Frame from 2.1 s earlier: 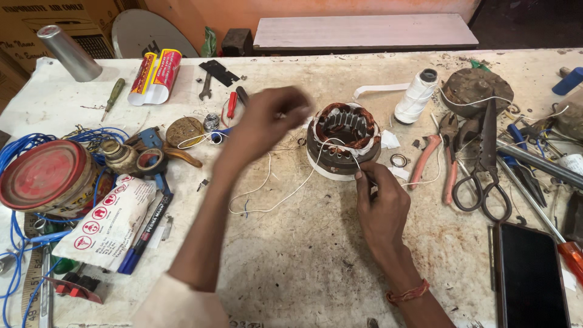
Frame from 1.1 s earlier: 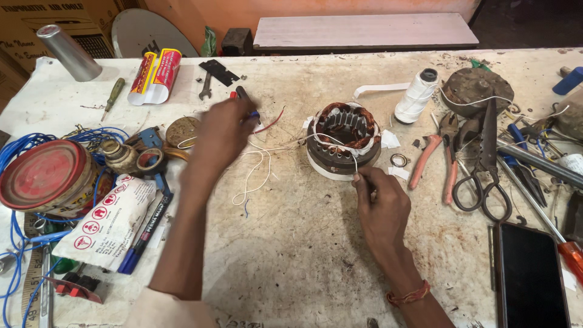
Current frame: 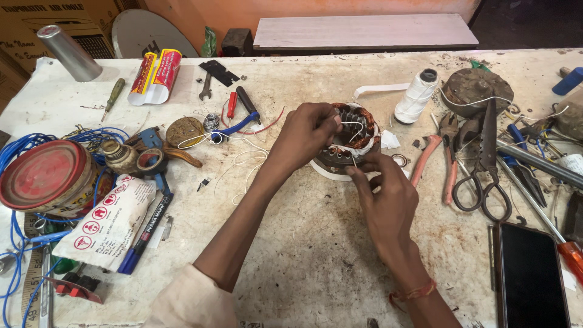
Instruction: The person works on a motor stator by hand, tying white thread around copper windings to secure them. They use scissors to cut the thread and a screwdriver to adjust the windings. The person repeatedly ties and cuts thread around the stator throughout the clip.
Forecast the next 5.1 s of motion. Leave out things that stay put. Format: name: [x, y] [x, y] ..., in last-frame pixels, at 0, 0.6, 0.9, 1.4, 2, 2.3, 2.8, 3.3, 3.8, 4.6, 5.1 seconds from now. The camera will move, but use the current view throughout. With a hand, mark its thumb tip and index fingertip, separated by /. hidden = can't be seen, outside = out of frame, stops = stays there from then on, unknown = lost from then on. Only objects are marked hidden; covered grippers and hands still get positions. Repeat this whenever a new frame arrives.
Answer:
length of white thread: [351, 137] [353, 144] [351, 148] [344, 148] [351, 148] [344, 149] [326, 144] [321, 141] [351, 132] [352, 151] [354, 148]
left hand: [340, 118]/[336, 131] [359, 132]/[360, 145] [349, 131]/[350, 125] [350, 131]/[353, 139] [331, 155]/[325, 162] [333, 125]/[325, 137] [343, 161]/[343, 163] [348, 168]/[347, 177] [344, 140]/[345, 136] [351, 142]/[351, 141] [353, 136]/[353, 130]
right hand: [354, 170]/[365, 162] [367, 120]/[364, 116] [356, 119]/[353, 119] [359, 135]/[360, 127] [391, 140]/[389, 142] [360, 107]/[355, 117] [344, 95]/[346, 109] [327, 101]/[331, 119] [344, 95]/[347, 113] [361, 161]/[361, 157] [362, 137]/[357, 131]

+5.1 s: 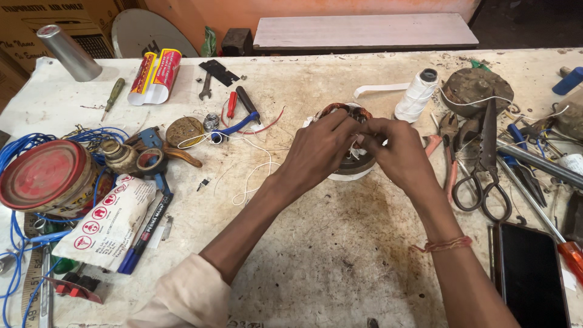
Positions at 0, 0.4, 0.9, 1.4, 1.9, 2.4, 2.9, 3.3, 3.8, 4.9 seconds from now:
length of white thread: [354, 148] [354, 147] [360, 142] [357, 148] [351, 151] [346, 153] [349, 150] [296, 100] [309, 137] [268, 151]
left hand: [353, 136]/[353, 130] [352, 136]/[350, 130] [348, 140]/[350, 134] [349, 133]/[341, 133] [358, 143]/[331, 142] [358, 144]/[334, 144] [344, 134]/[339, 146] [295, 83]/[312, 94] [244, 83]/[236, 106] [191, 95]/[193, 96]
right hand: [362, 137]/[357, 131] [363, 137]/[362, 133] [378, 147]/[381, 147] [378, 137]/[371, 138] [371, 143]/[363, 152] [358, 157]/[351, 168] [355, 162]/[353, 154] [350, 182]/[344, 168] [428, 174]/[422, 178] [310, 198]/[300, 186]

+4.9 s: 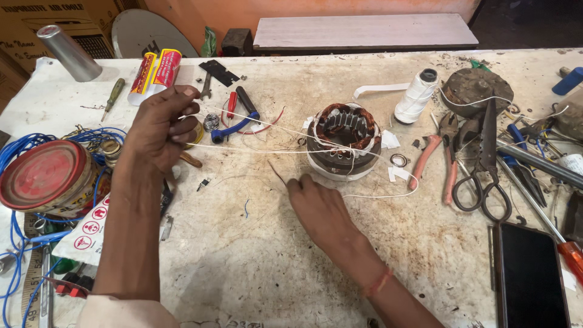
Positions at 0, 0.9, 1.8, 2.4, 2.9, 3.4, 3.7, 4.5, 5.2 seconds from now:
length of white thread: [269, 151] [351, 162] [314, 266] [314, 266] [314, 266] [314, 266] [314, 266] [357, 255] [361, 218]
thin copper wire lacing needle: [277, 173] [357, 175] [394, 141] [383, 188] [362, 187] [354, 180] [350, 164] hidden hidden
left hand: [191, 95]/[193, 97] [336, 150]/[337, 138] [349, 163]/[351, 158] [347, 155]/[351, 146] [342, 170]/[347, 145] [343, 158]/[347, 148] [344, 128]/[347, 124] [370, 204]/[383, 217] [349, 176]/[365, 183]
right hand: [310, 198]/[300, 187] [363, 178]/[361, 169] [395, 160]/[388, 166] [390, 202]/[383, 180] [375, 211]/[368, 188] [364, 197]/[361, 175] [349, 170]/[353, 161] [387, 191]/[376, 198] [397, 282]/[391, 291]

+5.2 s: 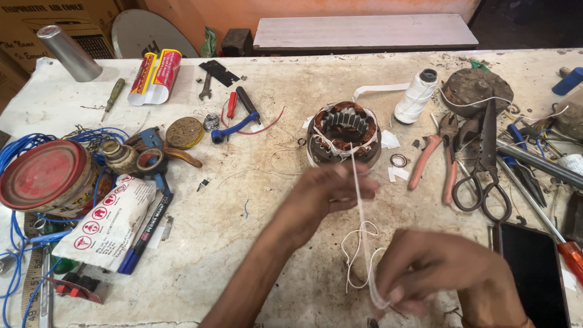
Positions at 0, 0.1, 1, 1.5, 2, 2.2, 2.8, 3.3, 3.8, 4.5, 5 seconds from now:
length of white thread: [362, 219] [341, 232] [364, 237] [350, 223] [348, 223] [346, 223] [345, 223] [343, 223] [342, 228] [372, 224] [401, 198]
left hand: [349, 176]/[365, 183] [345, 164]/[360, 169] [341, 166]/[333, 171] [338, 169]/[322, 132] [345, 170]/[342, 140] [345, 167]/[344, 142] [361, 164]/[353, 145] [359, 163]/[357, 144] [350, 164]/[353, 143] [354, 167]/[354, 147] [354, 168]/[353, 147]
right hand: [398, 283]/[391, 291] [375, 281]/[371, 288] [387, 144]/[372, 145] [376, 104]/[365, 115] [308, 96]/[325, 119] [344, 67]/[353, 94] [323, 73]/[333, 98] [362, 46]/[364, 76] [394, 103]/[392, 133] [409, 180]/[404, 172] [350, 242]/[351, 241]

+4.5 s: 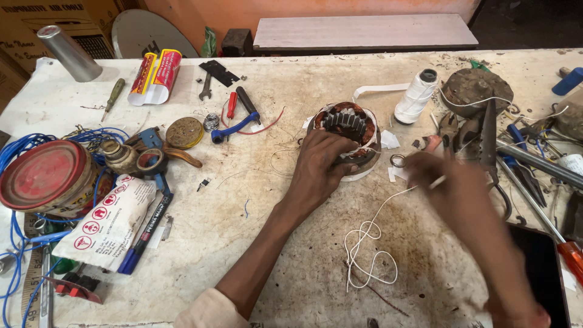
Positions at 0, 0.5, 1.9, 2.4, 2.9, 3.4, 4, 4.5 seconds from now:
length of white thread: [372, 223] [401, 198] [390, 201] [419, 182] [378, 202] [384, 200] [379, 196] [379, 196]
thin copper wire lacing needle: [387, 302] hidden [383, 164] [362, 185] [357, 162] hidden hidden hidden
right hand: [409, 179]/[404, 172] [350, 242]/[351, 240] [407, 163]/[402, 167] [373, 198]/[375, 196] [361, 143]/[363, 144] [476, 55]/[469, 45] [391, 166]/[397, 156] [388, 151]/[387, 146]

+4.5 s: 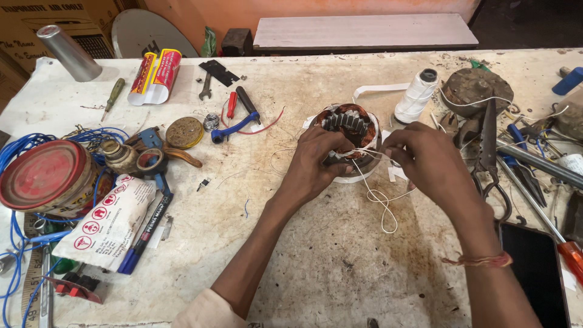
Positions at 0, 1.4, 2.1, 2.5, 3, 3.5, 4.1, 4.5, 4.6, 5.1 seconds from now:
length of white thread: [378, 196] [383, 178] [401, 201] [387, 193] [401, 153] [368, 159] [366, 178] [367, 178] [367, 176] [364, 166]
left hand: [353, 173]/[349, 151] [352, 173]/[350, 150] [354, 172]/[351, 152] [353, 172]/[350, 152] [353, 173]/[349, 151] [355, 158]/[345, 152] [359, 161]/[355, 139] [359, 161]/[355, 145] [359, 159]/[353, 147] [353, 159]/[346, 152]
right hand: [387, 152]/[386, 147] [376, 151]/[378, 150] [439, 162]/[446, 151] [368, 167]/[379, 146] [411, 152]/[403, 156] [355, 170]/[376, 146] [342, 89]/[341, 112] [316, 95]/[332, 121] [333, 82]/[345, 112] [364, 62]/[367, 95]

